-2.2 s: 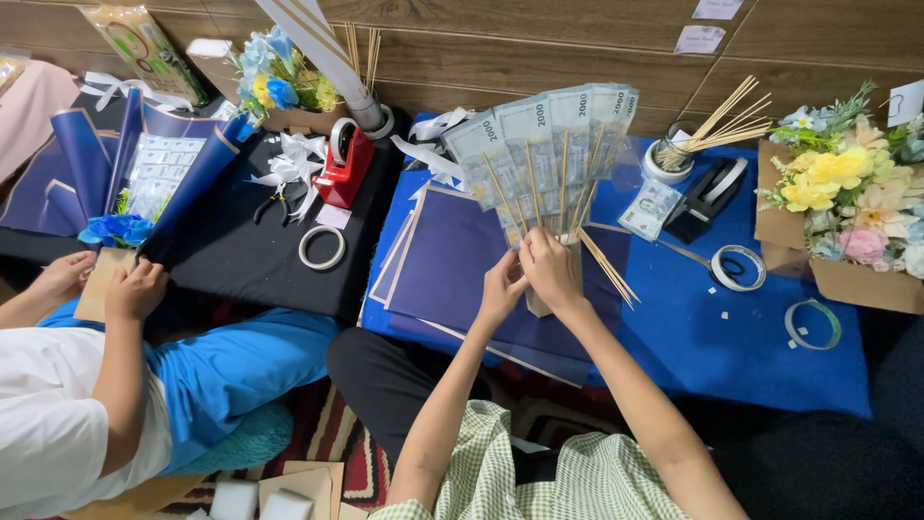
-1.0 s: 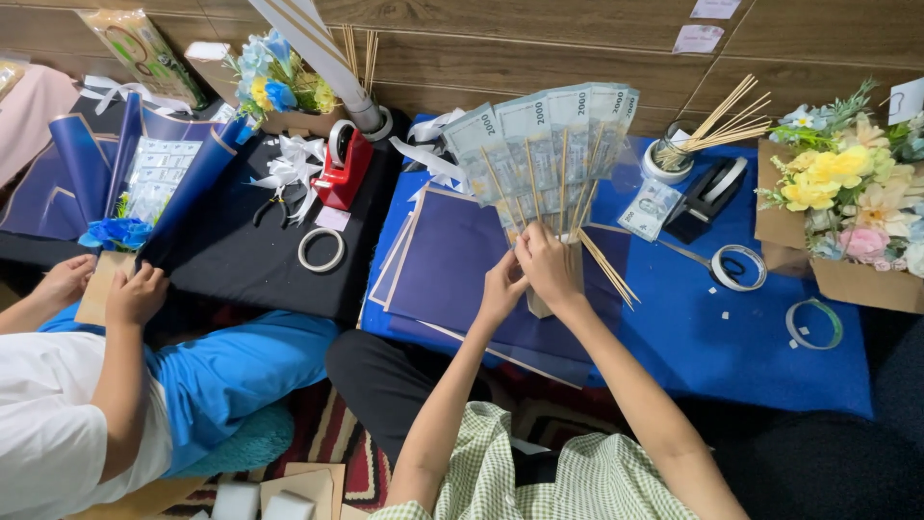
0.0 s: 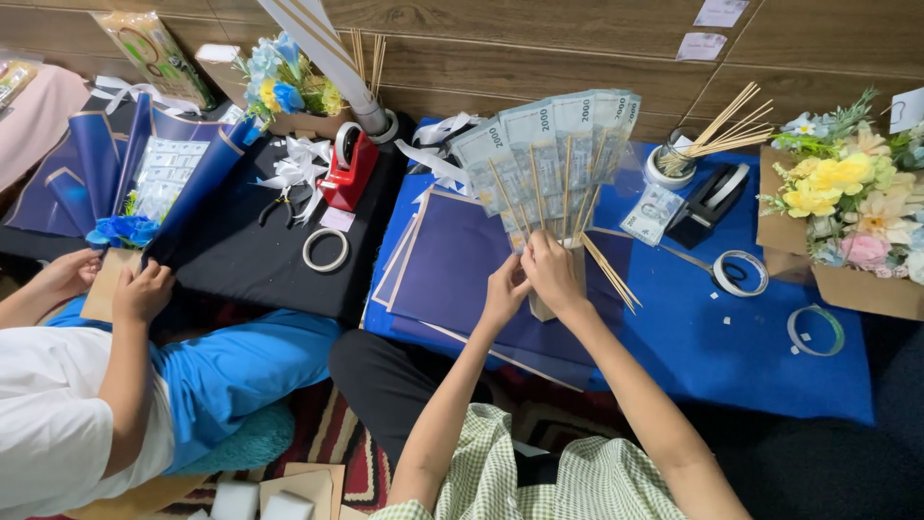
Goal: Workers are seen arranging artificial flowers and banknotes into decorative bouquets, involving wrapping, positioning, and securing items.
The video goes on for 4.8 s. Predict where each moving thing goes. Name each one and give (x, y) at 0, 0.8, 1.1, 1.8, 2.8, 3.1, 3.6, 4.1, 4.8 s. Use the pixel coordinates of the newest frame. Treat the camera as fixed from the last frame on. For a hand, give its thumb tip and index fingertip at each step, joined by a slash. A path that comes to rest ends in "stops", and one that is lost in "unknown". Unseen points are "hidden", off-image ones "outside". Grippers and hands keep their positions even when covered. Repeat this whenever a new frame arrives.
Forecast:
right hand: (526, 248)/(533, 252) (527, 248)/(535, 252) (528, 248)/(535, 254) (528, 250)/(534, 255) (525, 248)/(533, 254) (525, 250)/(533, 252) (541, 242)/(548, 240) (543, 243)/(548, 246) (560, 234)/(563, 237)

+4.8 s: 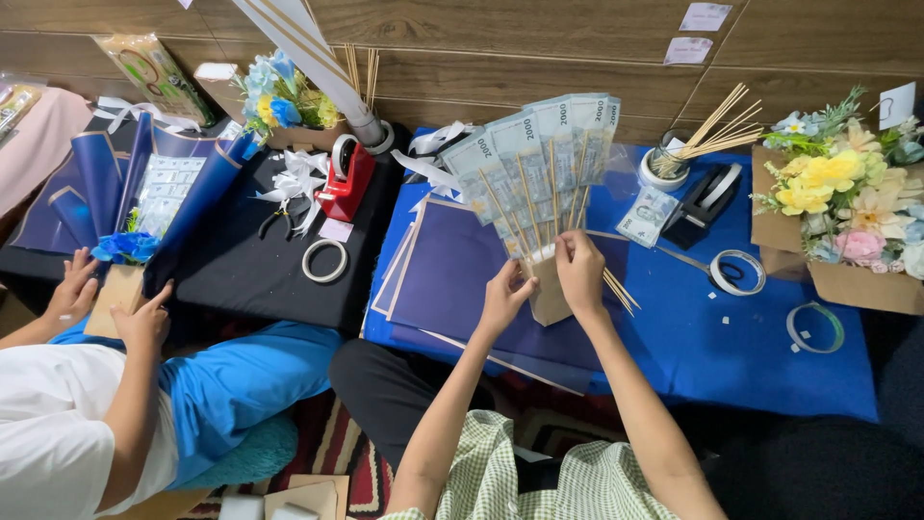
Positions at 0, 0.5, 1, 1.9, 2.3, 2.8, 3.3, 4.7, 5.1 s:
fan-shaped banknote bouquet with brown base: (536, 194) (537, 194) (538, 195) (539, 194) (535, 193) (535, 194) (531, 193) (566, 204) (572, 199)
left hand: (538, 279)/(525, 253) (537, 278)/(525, 253) (536, 277)/(525, 254) (535, 280)/(527, 254) (533, 281)/(526, 254) (534, 280)/(527, 255) (533, 278)/(524, 252) (552, 305)/(521, 256) (551, 301)/(522, 254)
right hand: (556, 239)/(559, 243) (559, 242)/(561, 247) (569, 237)/(572, 238) (566, 238)/(569, 239) (580, 232)/(583, 231) (574, 233)/(576, 235) (574, 233)/(575, 235) (567, 287)/(565, 260) (565, 286)/(569, 252)

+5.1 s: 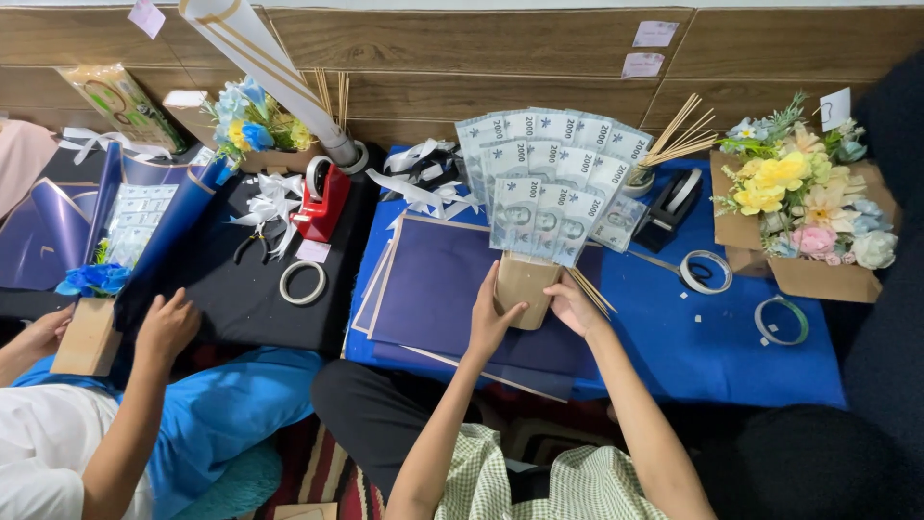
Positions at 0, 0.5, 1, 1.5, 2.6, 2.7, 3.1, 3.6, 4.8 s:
fan-shaped banknote bouquet with brown base: (541, 202) (541, 200) (538, 204) (535, 205) (526, 199) (526, 199) (524, 191) (546, 187) (489, 211)
left hand: (528, 303)/(497, 258) (527, 299)/(496, 256) (527, 302)/(495, 258) (527, 303)/(506, 268) (523, 304)/(508, 273) (523, 304)/(508, 273) (520, 295)/(504, 263) (536, 294)/(521, 256) (497, 283)/(484, 263)
right hand: (542, 287)/(543, 254) (541, 286)/(543, 256) (541, 289)/(542, 260) (548, 287)/(545, 257) (566, 257)/(560, 244) (565, 257)/(560, 242) (543, 275)/(550, 248) (540, 274)/(557, 248) (531, 291)/(534, 271)

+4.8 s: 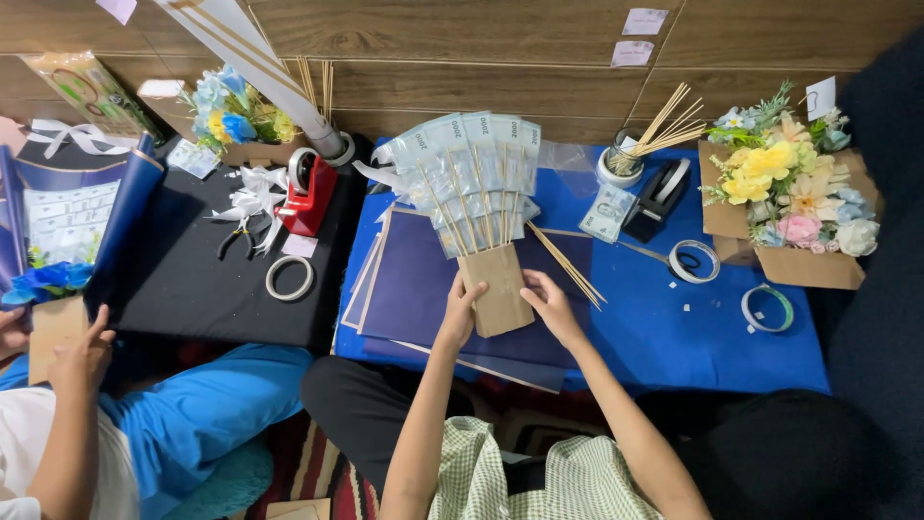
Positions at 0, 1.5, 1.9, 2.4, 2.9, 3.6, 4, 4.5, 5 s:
fan-shaped banknote bouquet with brown base: (476, 209) (486, 215) stops
sleeved banknote on a bamboo skewer: hidden (650, 152) (632, 114) (625, 126) (609, 128) (604, 134) (599, 143) stops
left hand: (485, 282)/(471, 261) (485, 303)/(472, 276) (491, 305)/(476, 274) stops
right hand: (519, 290)/(522, 270) (594, 253)/(592, 247) (559, 226)/(556, 224) (552, 235)/(547, 231) (545, 240)/(542, 239) (540, 246)/(538, 247) (537, 253)/(537, 255) stops

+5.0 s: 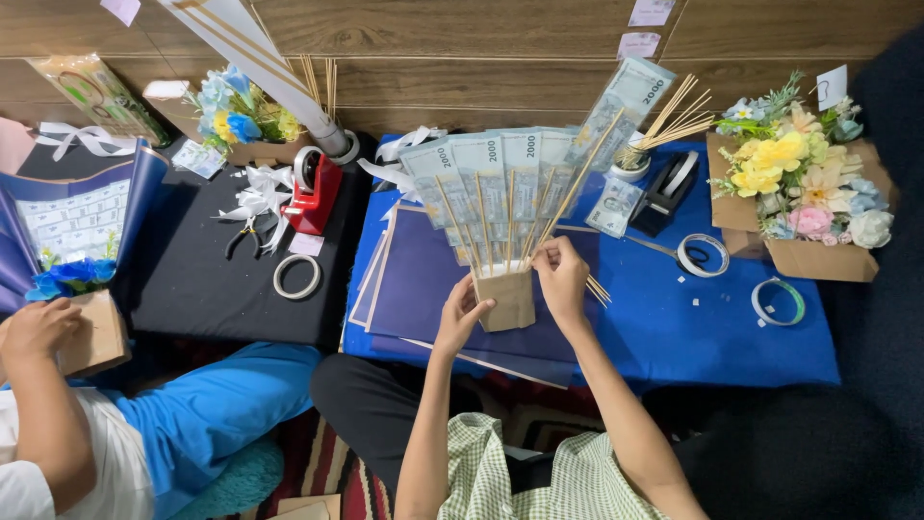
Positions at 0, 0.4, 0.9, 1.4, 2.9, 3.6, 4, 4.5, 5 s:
sleeved banknote on a bamboo skewer: (603, 140) (673, 102) (633, 121) (621, 119) (603, 103) (592, 120) (601, 92) (595, 97) (608, 116)
right hand: (539, 251)/(539, 252) (572, 222)/(568, 222) (558, 233)/(557, 235) (552, 236)/(552, 237) (549, 228)/(548, 228) (543, 239)/(543, 241) (547, 224)/(547, 224) (545, 226)/(545, 229) (549, 237)/(547, 239)

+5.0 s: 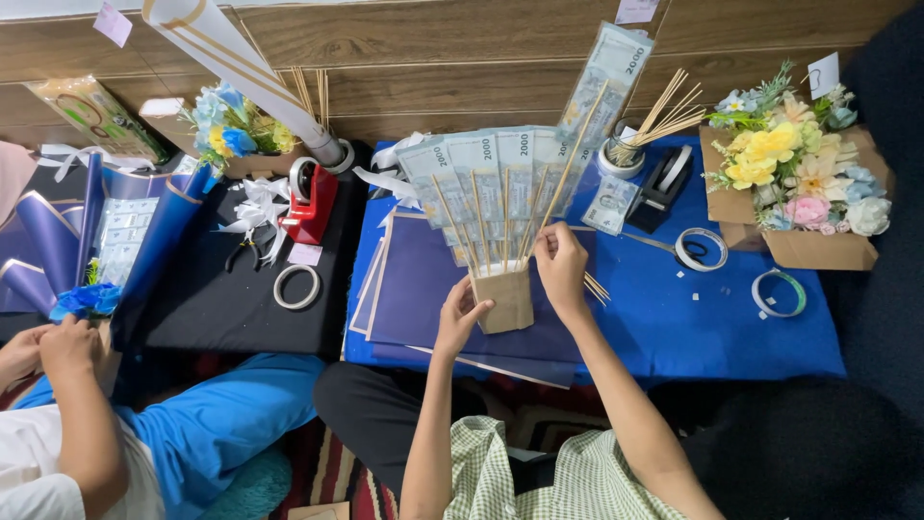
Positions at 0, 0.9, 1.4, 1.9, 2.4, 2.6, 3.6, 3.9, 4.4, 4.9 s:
fan-shaped banknote bouquet with brown base: (495, 215) (495, 216) (496, 217) (496, 218) (495, 216) (495, 217) (497, 218) (491, 216) (442, 206) (440, 206)
sleeved banknote on a bamboo skewer: (593, 113) (592, 139) (594, 147) (591, 148) (589, 153) (586, 156) (583, 166) (568, 161) (501, 140) (503, 140)
left hand: (497, 302)/(478, 273) (498, 304)/(479, 274) (498, 305)/(479, 274) (497, 306)/(478, 275) (498, 305)/(479, 274) (498, 304)/(479, 273) (498, 304)/(480, 274) (498, 303)/(480, 273) (463, 290)/(442, 265) (463, 290)/(442, 265)
right hand: (541, 236)/(540, 238) (534, 251)/(537, 253) (533, 257)/(535, 257) (536, 244)/(541, 252) (533, 249)/(537, 259) (532, 251)/(536, 260) (529, 256)/(532, 265) (535, 251)/(540, 260) (575, 274)/(581, 270) (579, 266)/(583, 269)

